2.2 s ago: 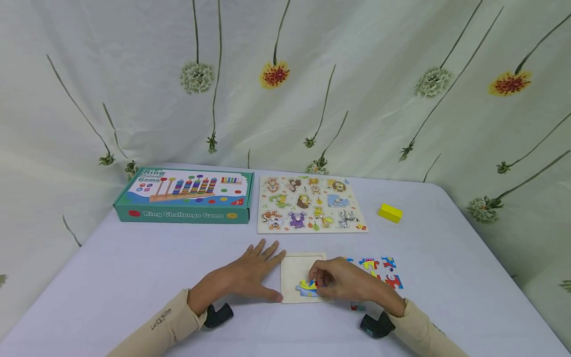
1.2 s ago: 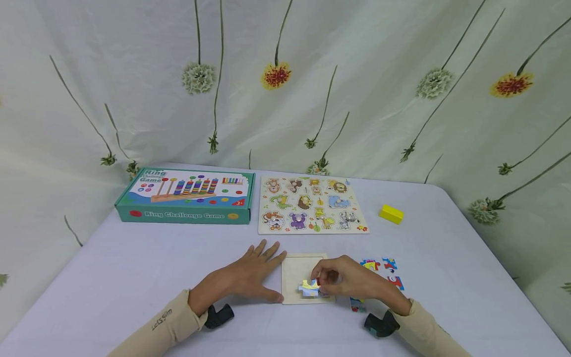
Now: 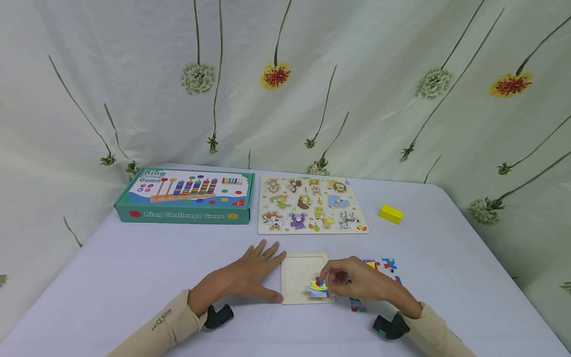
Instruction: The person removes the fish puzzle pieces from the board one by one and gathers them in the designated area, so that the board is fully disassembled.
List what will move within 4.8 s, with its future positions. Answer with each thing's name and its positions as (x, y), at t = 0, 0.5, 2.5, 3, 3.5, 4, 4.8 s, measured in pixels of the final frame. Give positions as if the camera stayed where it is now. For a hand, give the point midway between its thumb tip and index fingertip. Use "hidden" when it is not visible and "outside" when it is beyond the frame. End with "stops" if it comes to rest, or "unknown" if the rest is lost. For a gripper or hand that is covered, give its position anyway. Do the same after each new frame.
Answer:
yellow and blue puzzle piece: (317, 289) (325, 290) (375, 302) (378, 305) stops
right hand: (313, 286) (321, 287) (370, 297) (373, 300) (372, 301) (364, 291) (319, 282)

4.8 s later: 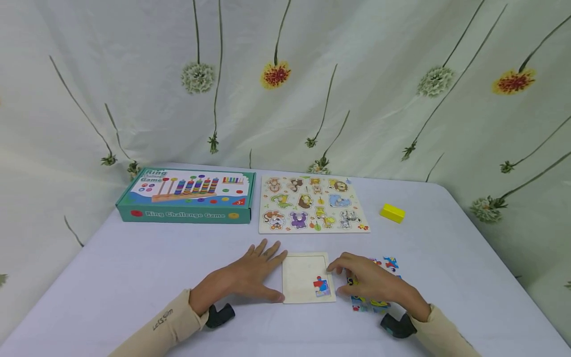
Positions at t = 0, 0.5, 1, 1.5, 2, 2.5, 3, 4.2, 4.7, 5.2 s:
red and blue corner puzzle piece: (321, 287) (321, 287) (321, 287) (322, 287) (323, 288) (323, 288) (324, 287) (350, 286) (359, 291) (370, 292)
right hand: (321, 281) (315, 287) (312, 283) (311, 287) (313, 283) (313, 282) (314, 280) (338, 279) (348, 282) (359, 284)

